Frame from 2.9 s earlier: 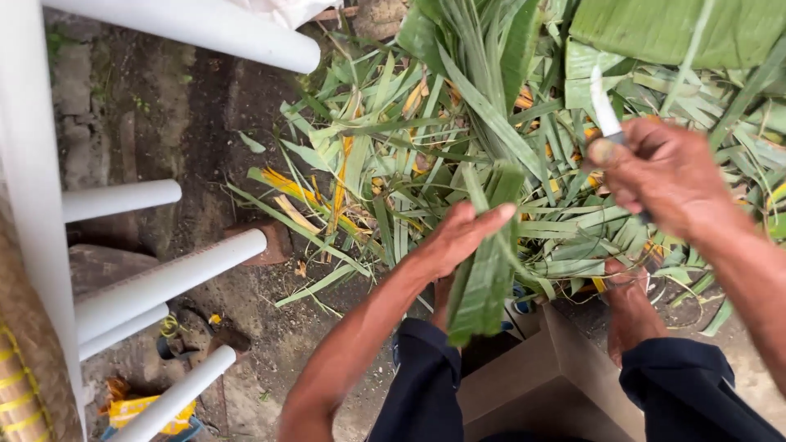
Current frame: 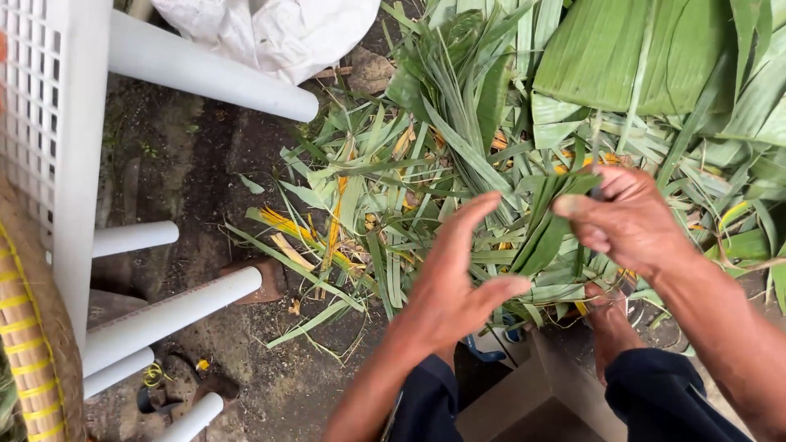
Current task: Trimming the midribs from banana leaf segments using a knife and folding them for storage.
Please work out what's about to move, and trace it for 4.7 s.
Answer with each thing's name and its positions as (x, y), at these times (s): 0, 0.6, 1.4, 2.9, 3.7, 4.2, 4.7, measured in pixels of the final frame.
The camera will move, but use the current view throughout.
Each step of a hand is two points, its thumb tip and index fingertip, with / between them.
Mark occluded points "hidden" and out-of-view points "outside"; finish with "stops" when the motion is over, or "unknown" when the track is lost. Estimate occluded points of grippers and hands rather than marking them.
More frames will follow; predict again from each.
small knife with dark handle: (597, 184) (529, 229) (526, 238) (500, 219) (502, 222) (500, 222) (490, 224)
stack of wide banana leaf pieces: (549, 221) (507, 247) (442, 226) (371, 195) (399, 192) (393, 192) (391, 188)
left hand: (518, 286)/(491, 202) (513, 248)/(510, 222) (461, 211)/(473, 204) (379, 193)/(400, 181) (430, 227)/(415, 160) (431, 225)/(415, 164) (393, 196)/(401, 164)
right hand: (566, 203)/(572, 198) (509, 258)/(503, 234) (498, 268)/(497, 265) (480, 254)/(474, 208) (483, 236)/(486, 239) (482, 231)/(477, 233) (472, 232)/(461, 230)

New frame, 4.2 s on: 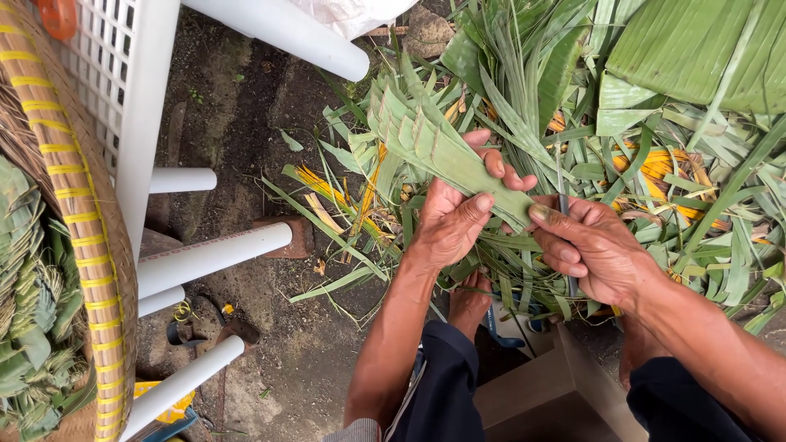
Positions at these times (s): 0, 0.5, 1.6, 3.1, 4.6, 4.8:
small knife with dark handle: (564, 209) (552, 209) (530, 227) (566, 218) (611, 191) (544, 230)
stack of wide banana leaf pieces: (452, 160) (451, 155) (430, 162) (465, 168) (480, 177) (468, 176)
left hand: (492, 202)/(484, 132) (455, 164)/(468, 130) (433, 164)/(440, 141) (485, 182)/(498, 173) (483, 172)/(503, 173) (472, 165)/(494, 161)
right hand: (542, 216)/(534, 217) (530, 215)/(517, 210) (529, 235)/(509, 233) (538, 231)/(534, 220) (577, 202)/(575, 177) (520, 250)/(517, 233)

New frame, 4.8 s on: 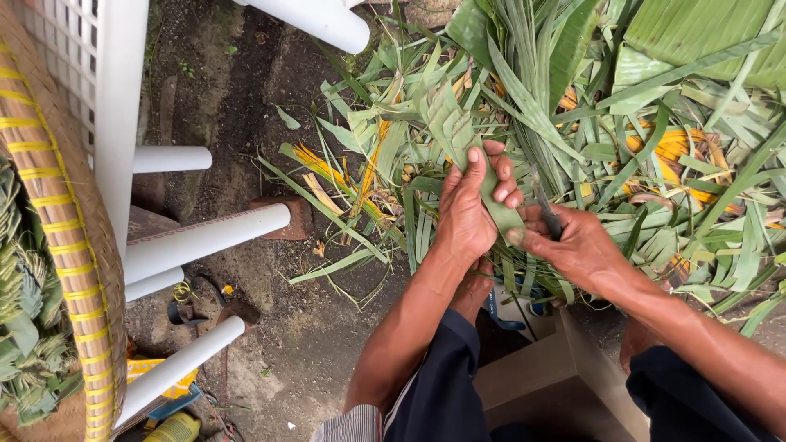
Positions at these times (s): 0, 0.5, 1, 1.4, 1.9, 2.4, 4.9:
small knife with dark handle: (548, 216) (545, 237) (567, 182) (583, 213) (575, 220) hidden hidden
stack of wide banana leaf pieces: (469, 160) (463, 161) (496, 166) (516, 183) (542, 186) (532, 203) (36, 389)
left hand: (473, 148)/(497, 144) (466, 149)/(488, 142) (502, 175)/(524, 185) (516, 195)/(534, 213) (531, 210)/(541, 232) (524, 200)/(535, 233) (160, 309)/(209, 259)
right hand: (522, 237)/(520, 220) (518, 246)/(522, 212) (572, 197)/(557, 193) (585, 188)/(549, 187) (578, 207)/(578, 213) (568, 218)/(541, 186) unknown

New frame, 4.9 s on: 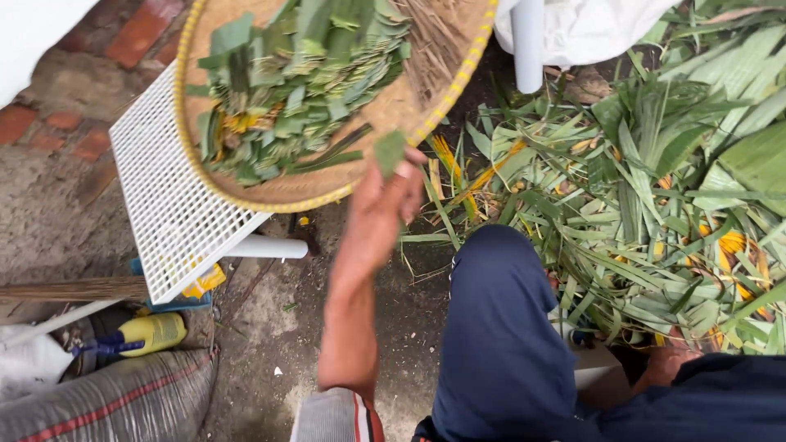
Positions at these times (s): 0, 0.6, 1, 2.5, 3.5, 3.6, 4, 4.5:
small knife with dark handle: hidden hidden (784, 246) (598, 189) (617, 196) (605, 196) (619, 189) (641, 179)
stack of wide banana leaf pieces: (389, 152) (143, 123) (145, 163) stops
bundle of long narrow leaf strips: (641, 141) (641, 141) (641, 141) (557, 101) (555, 148) (550, 143) (540, 134) (551, 142)
left hand: (403, 162)/(420, 152) (159, 111)/(167, 138) (333, 137)/(311, 109) (534, 135)/(521, 136) (517, 159)/(503, 157) (521, 159)/(507, 157) (556, 140)/(542, 138) (561, 152)/(543, 159)

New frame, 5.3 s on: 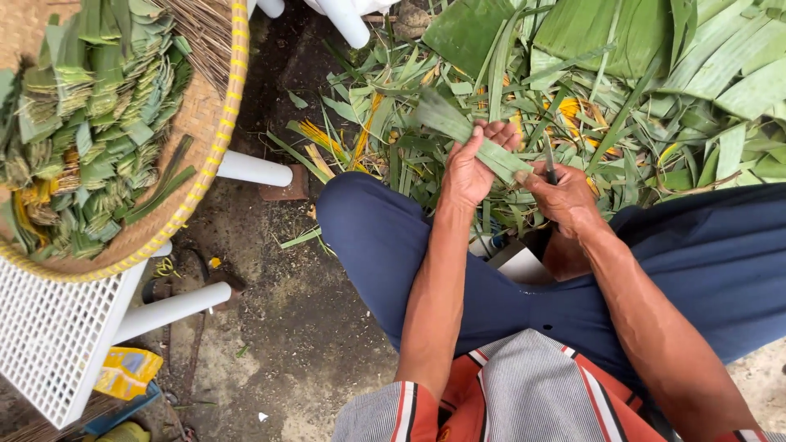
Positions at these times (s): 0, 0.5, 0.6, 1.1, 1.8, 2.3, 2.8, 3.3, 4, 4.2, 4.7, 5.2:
small knife with dark handle: (550, 172) (550, 174) (554, 171) (560, 154) (547, 169) (541, 169) (544, 174) (564, 170) (554, 168) (555, 175) (564, 176) (547, 166)
bundle of long narrow leaf strips: (476, 141) (459, 141) (460, 143) (469, 144) (462, 147) (476, 153) (481, 150) (486, 149) (481, 146) stops
left hand: (479, 128)/(483, 122) (493, 146)/(479, 124) (495, 147)/(481, 125) (482, 139)/(474, 123) (474, 139)/(474, 130) (487, 141)/(488, 134) (501, 143)/(502, 132) (508, 142)/(510, 131) (501, 141)/(503, 129) (508, 145)/(510, 131) (510, 146)/(511, 127) (496, 145)/(498, 126)
right hand: (522, 178)/(528, 174) (514, 180)/(532, 165) (516, 175)/(535, 163) (560, 154)/(545, 143) (552, 171)/(547, 162) (541, 171)/(541, 161) (512, 171)/(548, 150) (532, 161)/(551, 151) (546, 167)/(552, 158) (522, 169)/(560, 147) (550, 165)/(561, 148) (563, 173)/(557, 157)

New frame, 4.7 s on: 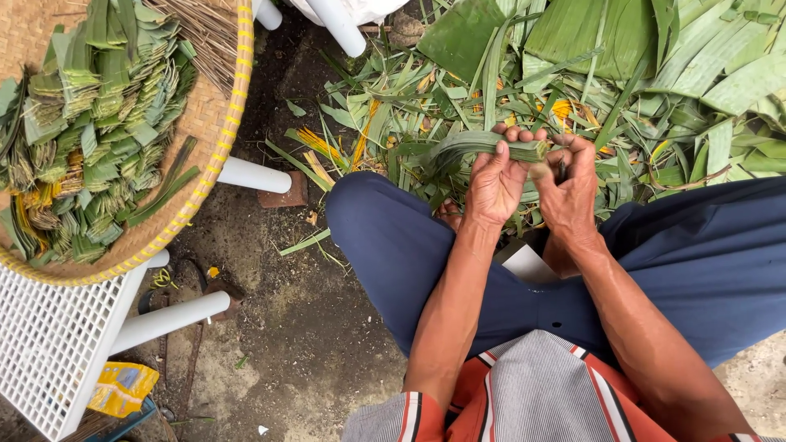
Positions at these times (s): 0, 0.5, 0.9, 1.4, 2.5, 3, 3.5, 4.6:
small knife with dark handle: (559, 169) (542, 160) (533, 156) (544, 166) (573, 172) (566, 180) (538, 196) hidden
bundle of long narrow leaf strips: (481, 142) (476, 143) (477, 142) (477, 148) (483, 134) (487, 133) (475, 123) (470, 133)
left hand: (504, 143)/(505, 124) (491, 142)/(492, 124) (490, 142)/(493, 124) (496, 145)/(498, 128) (514, 155)/(515, 134) (506, 148)/(515, 128) (496, 146)/(504, 137) (464, 185)/(468, 189)
right hand: (545, 159)/(555, 142) (558, 165)/(552, 150) (552, 168)/(561, 136) (548, 164)/(559, 126) (549, 163)/(547, 187) (534, 178)/(542, 192) (512, 195)/(517, 205) (552, 166)/(539, 180)

